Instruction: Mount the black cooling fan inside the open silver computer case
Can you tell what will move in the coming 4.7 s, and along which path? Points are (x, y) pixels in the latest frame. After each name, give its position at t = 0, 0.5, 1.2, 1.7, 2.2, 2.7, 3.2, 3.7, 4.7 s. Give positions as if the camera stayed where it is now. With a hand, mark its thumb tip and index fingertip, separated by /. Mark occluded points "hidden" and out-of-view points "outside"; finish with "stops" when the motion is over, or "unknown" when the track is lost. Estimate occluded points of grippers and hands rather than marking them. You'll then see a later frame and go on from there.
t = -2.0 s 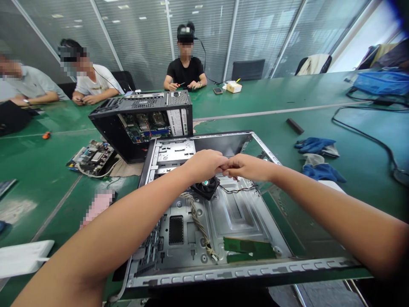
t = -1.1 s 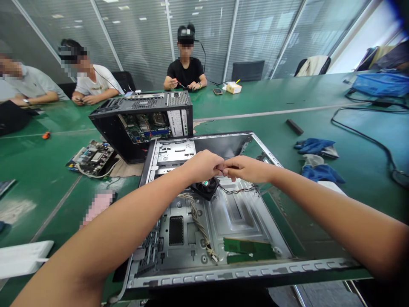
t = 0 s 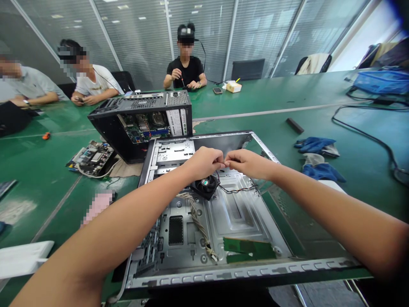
left hand: (221, 167)/(220, 168) (221, 168)/(221, 172) (221, 168)/(221, 170) (225, 169)/(224, 169) (230, 172)/(228, 174) (228, 180)/(225, 180) (225, 180)/(224, 177) (225, 179)/(224, 180) (225, 185)/(223, 179)
right hand: (226, 165)/(230, 169) (223, 172)/(231, 175) (225, 169)/(232, 171) (229, 166)/(233, 169) (233, 172)/(237, 177) (232, 179)/(236, 181) (231, 175)/(235, 177) (232, 178)/(236, 179) (231, 181)/(235, 182)

